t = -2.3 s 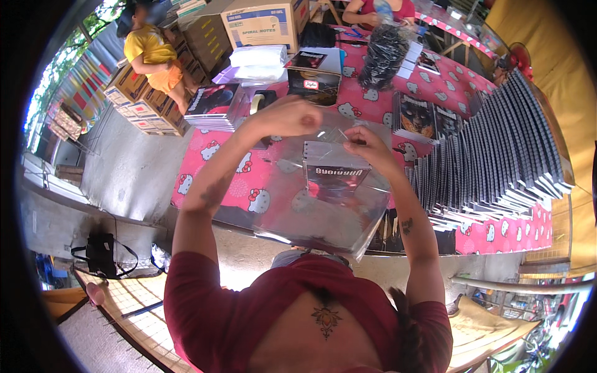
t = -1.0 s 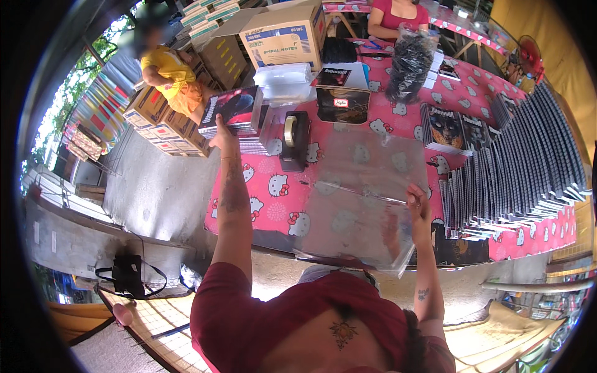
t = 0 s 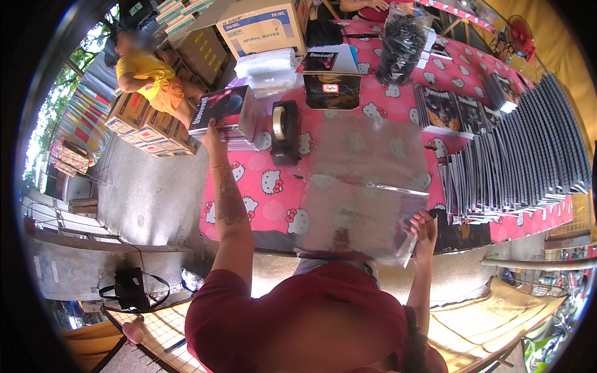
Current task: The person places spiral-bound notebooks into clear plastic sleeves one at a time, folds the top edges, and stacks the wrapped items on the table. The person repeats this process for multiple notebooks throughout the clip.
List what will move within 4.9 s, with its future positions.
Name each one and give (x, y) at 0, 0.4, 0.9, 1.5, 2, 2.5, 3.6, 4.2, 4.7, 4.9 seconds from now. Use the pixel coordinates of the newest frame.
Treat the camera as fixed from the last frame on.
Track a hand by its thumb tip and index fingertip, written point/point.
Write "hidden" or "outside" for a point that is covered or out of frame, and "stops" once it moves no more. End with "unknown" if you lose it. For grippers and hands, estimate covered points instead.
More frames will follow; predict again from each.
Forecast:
bundle of black spiral notebooks: (569, 132) (569, 132) (573, 139) (578, 126) hidden (318, 171) (253, 194) (257, 195) (358, 188) (372, 180)
left hand: (214, 119)/(214, 118) (215, 102)/(200, 117) (551, 141)/(576, 119) (556, 125)/(569, 99) unknown
right hand: (422, 219)/(420, 212) (470, 224)/(472, 216) (578, 176)/(580, 161) unknown

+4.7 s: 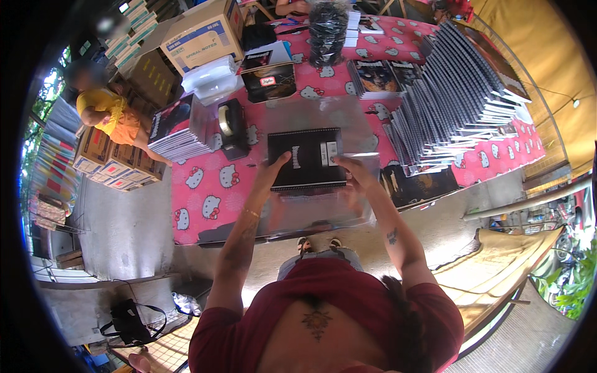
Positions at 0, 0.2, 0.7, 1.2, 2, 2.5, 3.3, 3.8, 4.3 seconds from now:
bundle of black spiral notebooks: (306, 159) (321, 152) stops
left hand: (286, 154)/(286, 159) (307, 147)/(292, 158) (293, 163)/(281, 167) (292, 213)/(293, 210) (281, 207)/(280, 204) (267, 145)/(266, 146) (265, 153)/(265, 154) (260, 178)/(261, 178) (262, 151)/(264, 153)
right hand: (336, 159)/(334, 163) (348, 149)/(347, 157) (355, 178)/(357, 176) (355, 215)/(355, 208) (373, 204)/(372, 199) (376, 135)/(379, 131) (389, 195)/(389, 192) (380, 178)/(383, 171) (380, 186)/(376, 174)

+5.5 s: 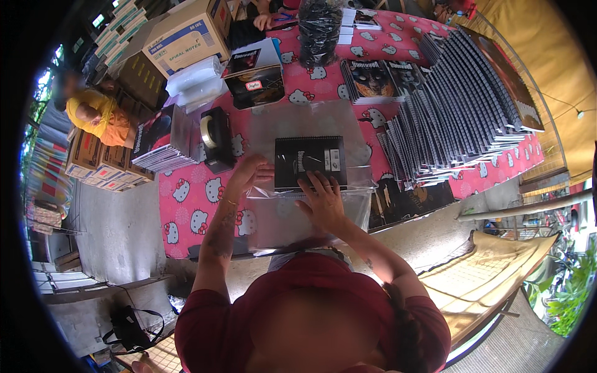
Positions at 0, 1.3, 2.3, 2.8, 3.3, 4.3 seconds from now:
clear plastic wrapping sheet: (308, 162) (311, 154) (311, 155) (305, 148) (313, 150) (307, 162)
left hand: (264, 158)/(268, 161) (313, 114)/(313, 108) (307, 129)/(303, 115) (312, 110)/(306, 103) (317, 114)/(320, 113) (317, 157)/(318, 148)
right hand: (299, 203)/(302, 180) (306, 201)/(308, 183) (308, 202)/(306, 178) (333, 153)/(334, 141) (369, 132)/(372, 126) (305, 204)/(308, 180)

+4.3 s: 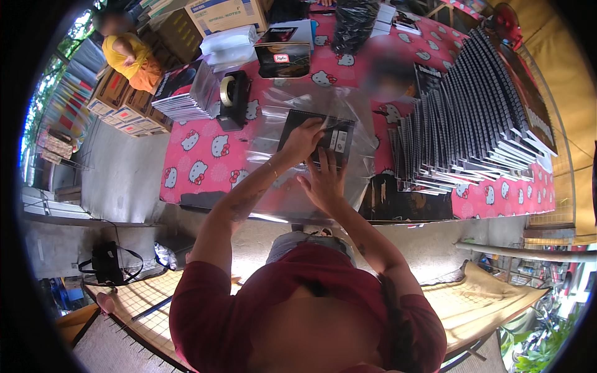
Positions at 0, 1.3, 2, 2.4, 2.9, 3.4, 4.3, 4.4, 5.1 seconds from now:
left hand: (323, 136)/(326, 127) (323, 147)/(326, 137) (320, 146)/(324, 137) (321, 153)/(324, 148) (323, 158)/(326, 144) (222, 116)/(222, 122) (323, 143)/(315, 147) (326, 148)/(312, 151) (323, 168)/(323, 154)
right hand: (301, 178)/(309, 155) (367, 150)/(379, 137) (365, 142)/(375, 133) (311, 180)/(318, 156) (327, 173)/(328, 145) (332, 174)/(332, 151) (327, 175)/(329, 153) (327, 175)/(330, 154) (331, 111)/(337, 114)

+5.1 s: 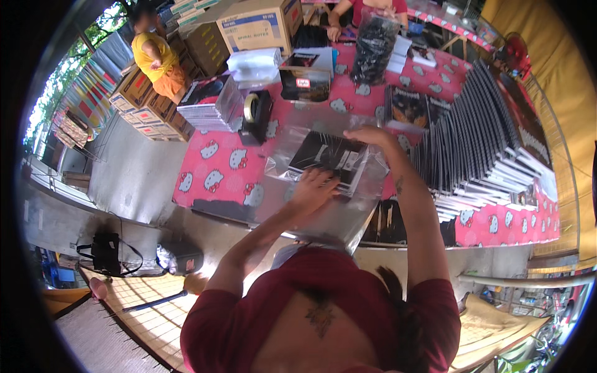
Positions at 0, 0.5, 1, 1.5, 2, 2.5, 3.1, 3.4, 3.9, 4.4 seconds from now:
bundle of black spiral notebooks: (328, 161) (317, 152) (314, 153) (306, 156) (304, 155) (298, 155) (313, 149) (313, 149) (312, 152) (313, 155)
clear plastic wrapping sheet: (326, 161) (317, 145) (315, 141) (307, 146) (305, 147) (301, 147) (311, 137) (317, 141) (317, 145) (317, 148)
left hand: (334, 189)/(335, 175) (296, 158)/(293, 134) (295, 79)/(294, 72) (243, 116)/(239, 116) (248, 138)/(252, 140) (278, 123)/(284, 109) (299, 121)/(302, 116) (310, 121)/(313, 118) (317, 128)/(319, 125) (323, 133)/(329, 117)
right hand: (346, 136)/(351, 140) (335, 162)/(345, 130) (343, 89)/(342, 79) (280, 130)/(294, 123) (277, 124)/(290, 126) (277, 128)/(283, 120) (302, 103)/(298, 93) (349, 133)/(358, 111) (335, 157)/(334, 124) (328, 162)/(319, 143)

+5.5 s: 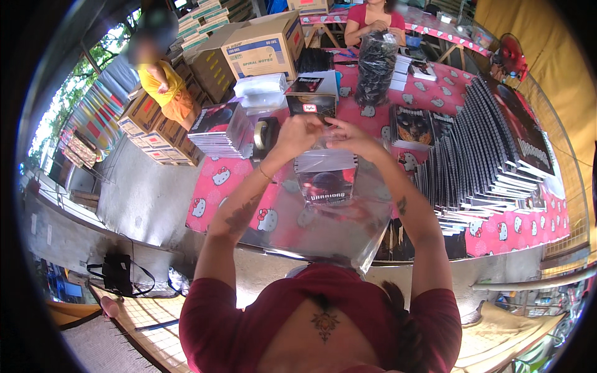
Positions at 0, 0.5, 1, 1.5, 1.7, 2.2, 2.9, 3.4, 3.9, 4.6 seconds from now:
bundle of black spiral notebooks: (326, 174) (327, 174) (327, 175) (329, 175) (330, 179) (328, 174) (327, 177) (327, 176) (327, 176) (335, 165)
left hand: (317, 131)/(318, 126) (312, 154)/(316, 139) (316, 153)/(322, 149) (314, 171)/(316, 156) (312, 178)/(316, 163) (320, 156)/(318, 146) (256, 157)/(258, 157) (304, 144)/(300, 139) (334, 157)/(335, 136) (293, 186)/(287, 165)
right hand: (327, 146)/(325, 125) (315, 129)/(315, 116) (324, 138)/(323, 128) (343, 177)/(336, 146) (338, 178)/(335, 163) (337, 160)/(338, 146) (339, 155)/(339, 149) (338, 156)/(338, 147) (339, 154)/(341, 139) (351, 181)/(348, 171)

